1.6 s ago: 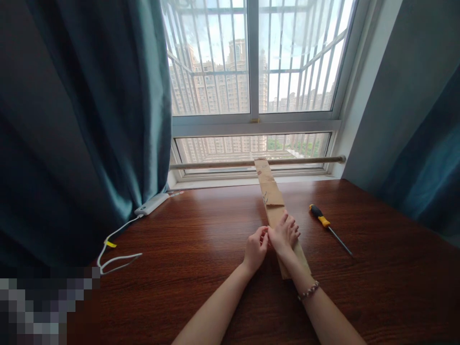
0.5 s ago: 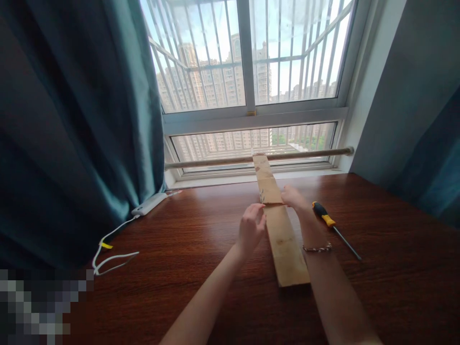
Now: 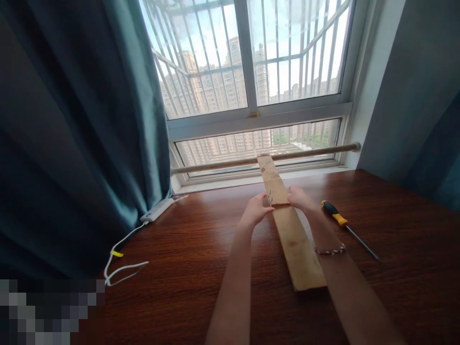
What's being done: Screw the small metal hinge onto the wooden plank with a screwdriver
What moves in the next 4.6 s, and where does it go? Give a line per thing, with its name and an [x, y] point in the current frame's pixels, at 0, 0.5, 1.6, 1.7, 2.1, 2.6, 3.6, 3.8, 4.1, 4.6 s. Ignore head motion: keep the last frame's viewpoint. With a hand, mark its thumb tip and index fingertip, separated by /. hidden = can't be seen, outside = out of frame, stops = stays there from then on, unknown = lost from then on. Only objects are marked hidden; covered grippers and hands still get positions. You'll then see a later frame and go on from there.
black and yellow screwdriver: [341, 220] [341, 220] [341, 220] [341, 220] [341, 220] [333, 204] [318, 171] [305, 175] [298, 191] [290, 202]
small square cardboard piece: [279, 197] [260, 196] [245, 204] [245, 204] [245, 203] [245, 203] [251, 201] [251, 201] [253, 201] [249, 200]
left hand: [275, 209]/[271, 195] [279, 209]/[272, 194] [265, 201]/[266, 203] [265, 201]/[265, 203] [267, 201]/[266, 202] stops

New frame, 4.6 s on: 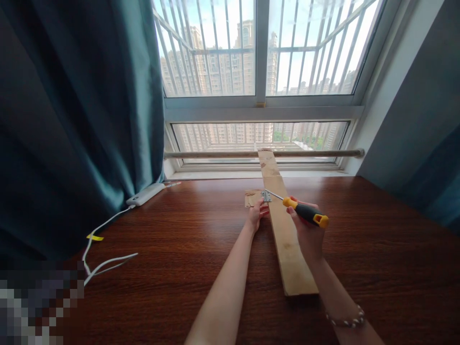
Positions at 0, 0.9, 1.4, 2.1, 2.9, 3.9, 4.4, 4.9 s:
black and yellow screwdriver: [291, 203] [279, 194] [291, 203] [283, 207] [285, 205] [287, 207] [285, 183] [281, 182]
right hand: [291, 209]/[298, 204] [280, 197]/[286, 195] [294, 201]/[302, 201] [285, 208]/[298, 205] [286, 207]/[304, 196] [289, 208]/[305, 206] [285, 180]/[295, 181] [281, 175]/[293, 177]

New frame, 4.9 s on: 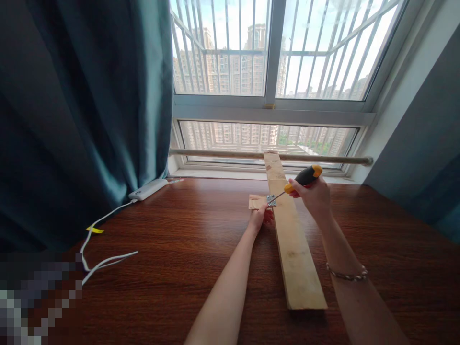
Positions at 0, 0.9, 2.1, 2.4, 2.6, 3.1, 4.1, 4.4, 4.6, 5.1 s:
right hand: [289, 178]/[301, 181] [289, 178]/[303, 180] [285, 182]/[298, 186] [286, 180]/[296, 187] [284, 180]/[294, 183] [286, 179]/[300, 178] [292, 183]/[300, 176] [289, 177]/[311, 172] [291, 185]/[303, 174] [288, 180]/[300, 179]

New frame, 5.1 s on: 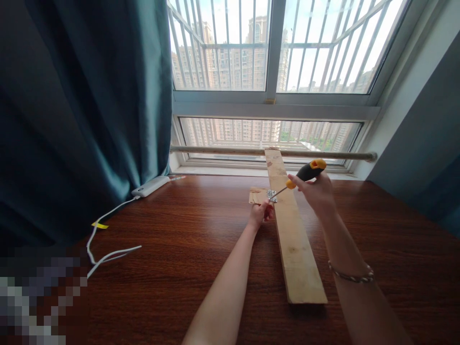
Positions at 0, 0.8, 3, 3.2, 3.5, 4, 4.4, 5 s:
black and yellow screwdriver: [293, 182] [321, 201] [311, 214] stops
right hand: [289, 175]/[301, 175] [314, 184]/[317, 190] [281, 184]/[283, 182] [273, 198]/[273, 197] stops

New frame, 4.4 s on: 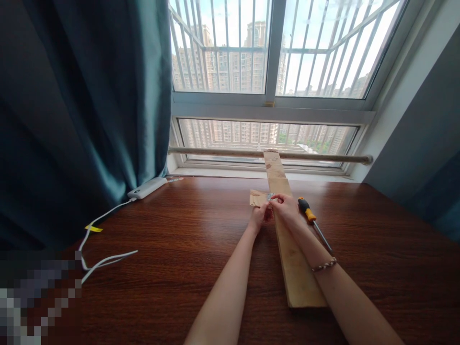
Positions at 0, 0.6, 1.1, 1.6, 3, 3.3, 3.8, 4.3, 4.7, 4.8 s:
small square cardboard piece: [258, 198] [259, 199] [257, 198] [224, 199] [201, 214] stops
left hand: [268, 201]/[271, 210] [269, 201]/[272, 210] [265, 202]/[270, 209] [220, 211]/[218, 213] [217, 226]/[219, 215] stops
right hand: [271, 201]/[271, 200] [270, 201]/[270, 199] [276, 192]/[277, 194] [272, 194]/[275, 195] [225, 216]/[224, 208] [225, 219]/[222, 215] [220, 217]/[213, 217] [219, 218]/[216, 207] stops

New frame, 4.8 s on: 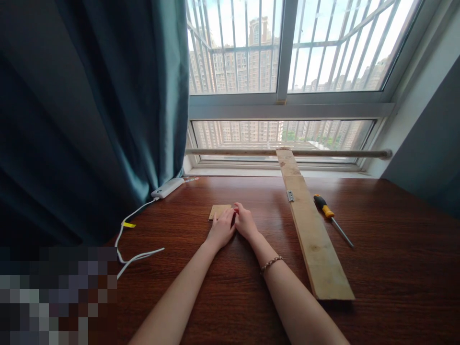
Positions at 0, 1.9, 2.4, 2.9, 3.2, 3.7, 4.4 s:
black and yellow screwdriver: [328, 212] [328, 212] [328, 212] [328, 212] [329, 211] [333, 207] [348, 164]
left hand: [236, 222]/[237, 211] [237, 222]/[236, 212] [237, 221]/[237, 210] [237, 221]/[236, 210] [237, 221]/[235, 210] [238, 221]/[236, 211] [266, 198]/[268, 201]

